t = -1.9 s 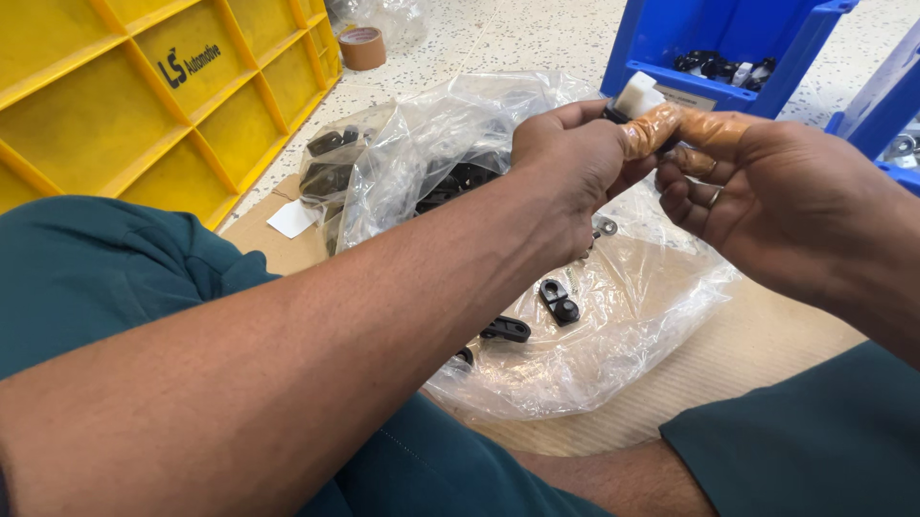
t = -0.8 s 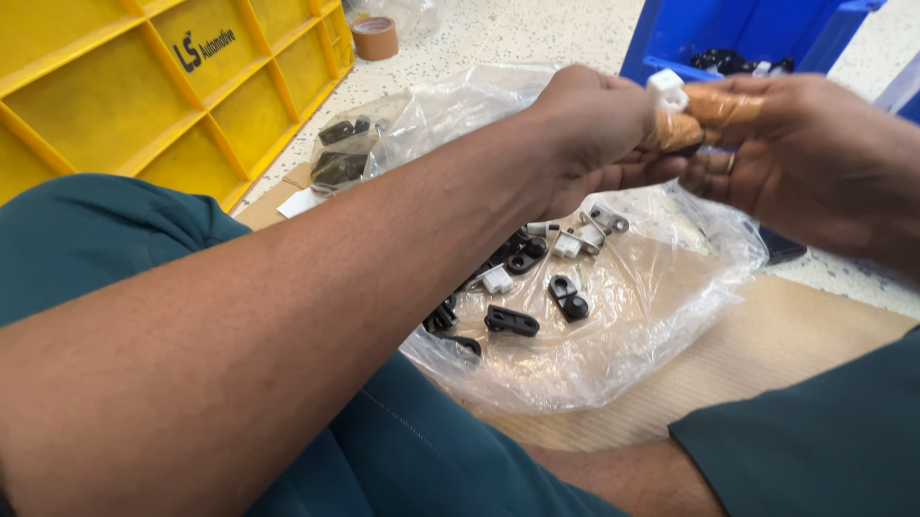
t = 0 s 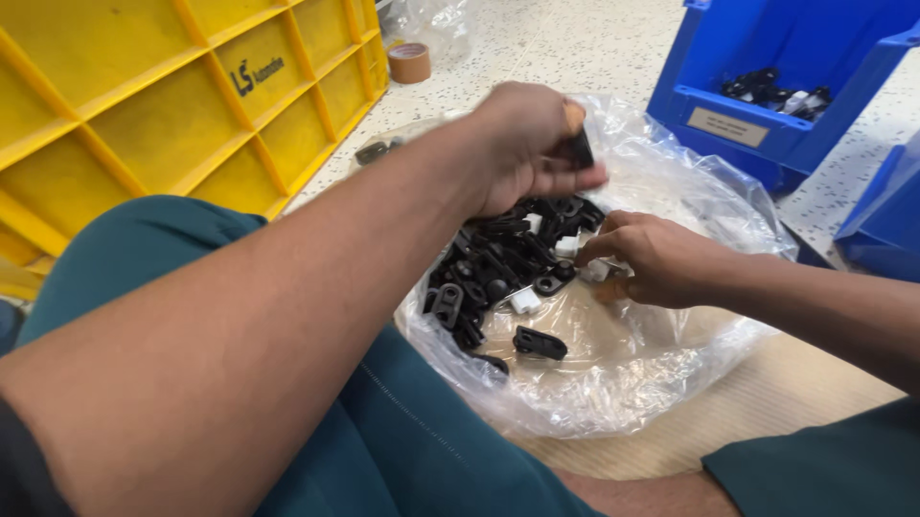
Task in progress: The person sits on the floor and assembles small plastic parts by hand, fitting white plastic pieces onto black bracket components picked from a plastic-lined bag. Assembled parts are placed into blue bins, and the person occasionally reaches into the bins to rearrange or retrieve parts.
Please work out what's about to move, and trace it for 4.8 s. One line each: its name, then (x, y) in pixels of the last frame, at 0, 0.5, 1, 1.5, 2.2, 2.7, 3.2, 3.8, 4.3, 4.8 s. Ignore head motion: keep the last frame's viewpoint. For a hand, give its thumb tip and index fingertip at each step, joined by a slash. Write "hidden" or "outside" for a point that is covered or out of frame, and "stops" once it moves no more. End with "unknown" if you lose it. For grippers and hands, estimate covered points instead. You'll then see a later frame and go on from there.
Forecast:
black oblong bracket cover: (578, 146) (634, 195) (676, 188) (715, 119) (704, 171) (710, 195) (726, 174) (731, 213) (695, 176) (703, 169)
white plastic switch with metal tab: (597, 269) (719, 157) (704, 177) (730, 165) (738, 127) (722, 166) (745, 146) (754, 194) (722, 154) (669, 136)
left hand: (583, 115)/(586, 132) (636, 185)/(641, 198) (675, 160)/(672, 172) (697, 150)/(699, 126) (675, 155)/(691, 140) (696, 158)/(705, 167) (702, 127)/(719, 143) (732, 158)/(731, 180) (702, 118)/(700, 146) (684, 152)/(701, 170)
right hand: (592, 293)/(582, 259) (731, 175)/(710, 141) (710, 196)/(705, 167) (746, 153)/(706, 158) (753, 145)/(730, 121) (755, 128)/(719, 132) (761, 133)/(713, 118) (738, 109)/(692, 130) (733, 115)/(698, 140) (738, 125)/(701, 144)

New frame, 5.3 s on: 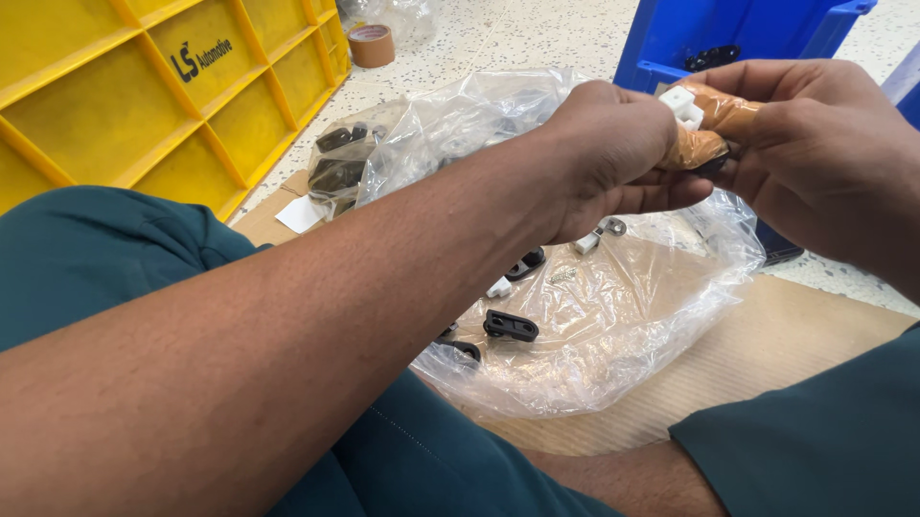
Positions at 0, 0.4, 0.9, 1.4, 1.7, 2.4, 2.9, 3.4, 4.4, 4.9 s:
black oblong bracket cover: (704, 158) (677, 157) hidden hidden hidden hidden hidden hidden hidden hidden
white plastic switch with metal tab: (680, 108) (661, 103) hidden hidden hidden hidden hidden hidden hidden hidden
black oblong bracket cover: (510, 326) (510, 326) (536, 233) (565, 126) (577, 100) (635, 153) (669, 99) (671, 134) (685, 167) (705, 136)
white plastic switch with metal tab: (585, 241) (585, 241) (585, 241) (575, 237) (631, 193) (669, 145) (706, 113) (702, 113) (689, 136) (719, 105)
left hand: (688, 125)/(698, 141) (675, 129)/(672, 148) (520, 326)/(536, 307) (566, 116)/(572, 127) (584, 100)/(597, 106) (648, 129)/(640, 149) (658, 134)/(664, 117) (646, 122)/(665, 140) (663, 131)/(691, 143) (687, 78)/(706, 105)
right hand: (710, 95)/(680, 97) (685, 92)/(647, 118) (736, 14)/(706, 42) (577, 255)/(585, 234) (628, 206)/(621, 188) (670, 173)/(676, 122) (723, 137)/(690, 113) (717, 129)/(697, 110) (726, 78)/(697, 96) (737, 74)/(694, 84)

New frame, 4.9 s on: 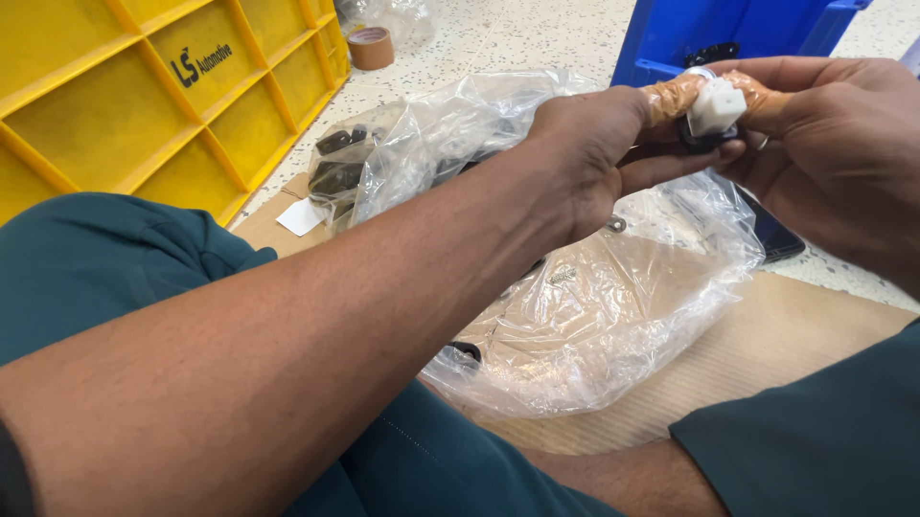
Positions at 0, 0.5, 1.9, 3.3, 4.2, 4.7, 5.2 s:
black oblong bracket cover: (703, 136) (711, 146) (646, 119) (662, 134) hidden hidden hidden
white plastic switch with metal tab: (716, 106) (736, 119) (656, 108) (665, 106) hidden hidden hidden
white plastic switch with metal tab: hidden hidden hidden hidden (538, 234) (539, 239) (603, 229)
left hand: (685, 79)/(704, 104) (673, 96)/(684, 114) (658, 135)/(652, 121) (666, 144)/(666, 141) (509, 235)/(512, 204) (535, 192)/(523, 180) (555, 147)/(555, 163)
right hand: (735, 74)/(692, 84) (740, 91)/(701, 82) (722, 113)/(690, 123) (722, 103)/(692, 120) (548, 237)/(547, 221) (542, 254)/(550, 233) (579, 257)/(590, 223)

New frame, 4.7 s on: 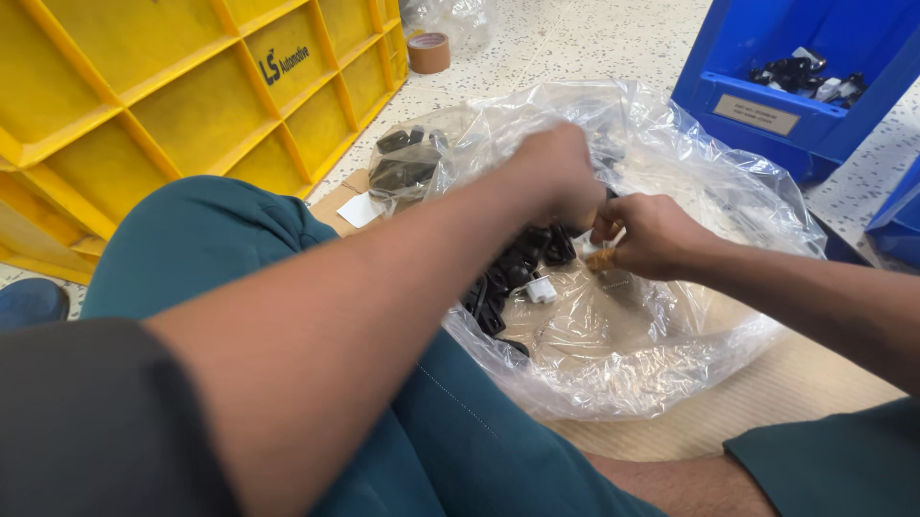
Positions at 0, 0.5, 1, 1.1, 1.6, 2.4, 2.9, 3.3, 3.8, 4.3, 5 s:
black oblong bracket cover: hidden (621, 175) (689, 198) (687, 191) (715, 103) (749, 142) (745, 133) (749, 177) (785, 144) (798, 155) (775, 121)
white plastic switch with metal tab: (589, 247) (661, 240) (746, 179) (739, 169) (762, 124) (776, 115) (766, 86) (756, 144) (811, 113) (821, 124) (748, 96)
left hand: (592, 199)/(579, 187) (617, 156)/(615, 172) (682, 188)/(678, 196) (679, 181)/(676, 190) (699, 137)/(713, 117) (741, 122)/(759, 145) (727, 118)/(758, 81) (745, 126)/(763, 147) (766, 94)/(771, 114) (793, 94)/(799, 118) (802, 89)/(790, 111)
right hand: (590, 263)/(599, 241) (633, 266)/(645, 234) (761, 172)/(734, 183) (748, 186)/(731, 176) (767, 144)/(759, 117) (797, 128)/(780, 105) (810, 126)/(773, 123) (808, 89)/(770, 95) (832, 84)/(788, 76) (832, 45)/(770, 76) (830, 104)/(792, 122)

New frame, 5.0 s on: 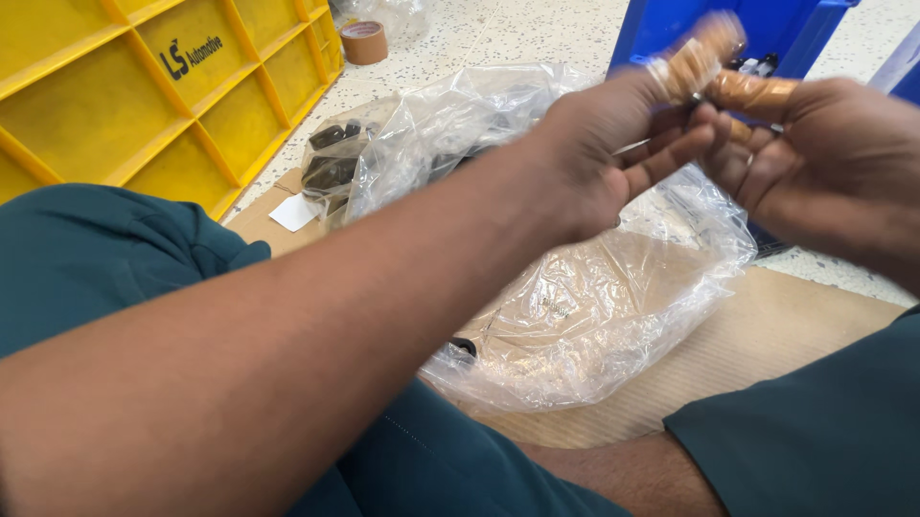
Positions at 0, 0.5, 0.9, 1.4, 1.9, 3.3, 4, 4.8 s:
black oblong bracket cover: (690, 101) (707, 126) (712, 132) (639, 113) (641, 144) hidden hidden hidden
white plastic switch with metal tab: (664, 78) (670, 81) (688, 83) (663, 107) (668, 133) hidden hidden hidden
black oblong bracket cover: hidden hidden hidden hidden hidden hidden (479, 121) (603, 187)
white plastic switch with metal tab: (488, 283) (488, 283) (488, 283) (488, 283) (488, 283) (488, 283) (488, 283) (682, 166)
left hand: (710, 68)/(703, 91) (667, 98)/(685, 121) (688, 86)/(711, 105) (696, 119)/(671, 98) (704, 154)/(678, 132) (503, 253)/(517, 230) (457, 109)/(462, 107) (597, 171)/(597, 183)
right hand: (738, 83)/(707, 101) (715, 84)/(698, 96) (719, 61)/(682, 78) (717, 94)/(672, 120) (713, 149)/(686, 153) (581, 209)/(583, 203) (487, 255)/(504, 241) (669, 204)/(676, 150)

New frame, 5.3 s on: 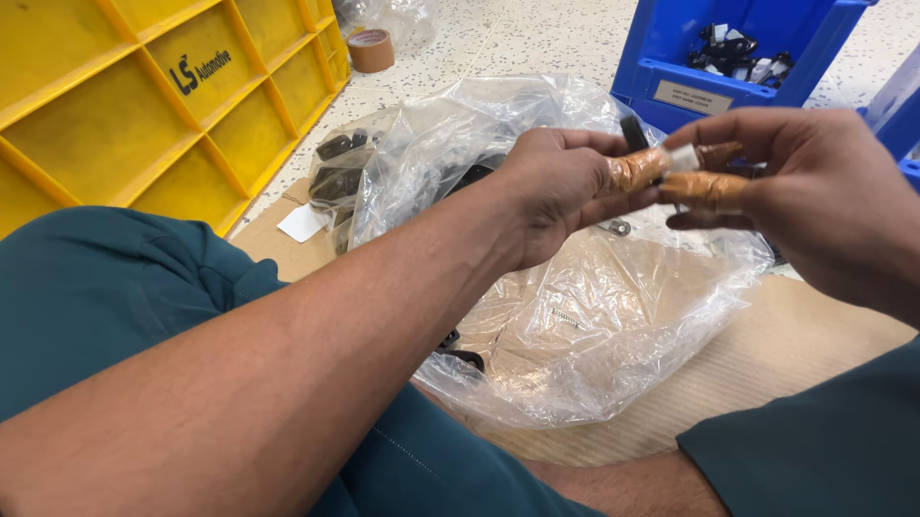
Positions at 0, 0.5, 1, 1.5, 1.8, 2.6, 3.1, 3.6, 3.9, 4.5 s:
black oblong bracket cover: (637, 141) (697, 116) (668, 153) (672, 160) (668, 163) (709, 170) (689, 203) (673, 232) (655, 189) (670, 180)
white plastic switch with metal tab: (681, 161) (705, 152) (698, 109) (698, 137) (671, 133) (729, 141) (702, 178) (693, 210) (676, 184) (644, 134)
left hand: (629, 172)/(641, 158) (648, 107)/(686, 98) (641, 147)/(649, 133) (643, 141)/(662, 147) (646, 119)/(669, 137) (703, 114)/(714, 131) (678, 152)/(695, 170) (687, 185)/(685, 200) (685, 144)/(668, 175) (639, 152)/(666, 174)
right hand: (683, 181)/(663, 154) (724, 126)/(667, 139) (717, 122)/(696, 99) (727, 113)/(683, 117) (715, 80)/(670, 112) (732, 74)/(689, 95) (718, 114)/(675, 132) (677, 150)/(646, 176) (693, 176)/(672, 191) (692, 150)/(663, 158)

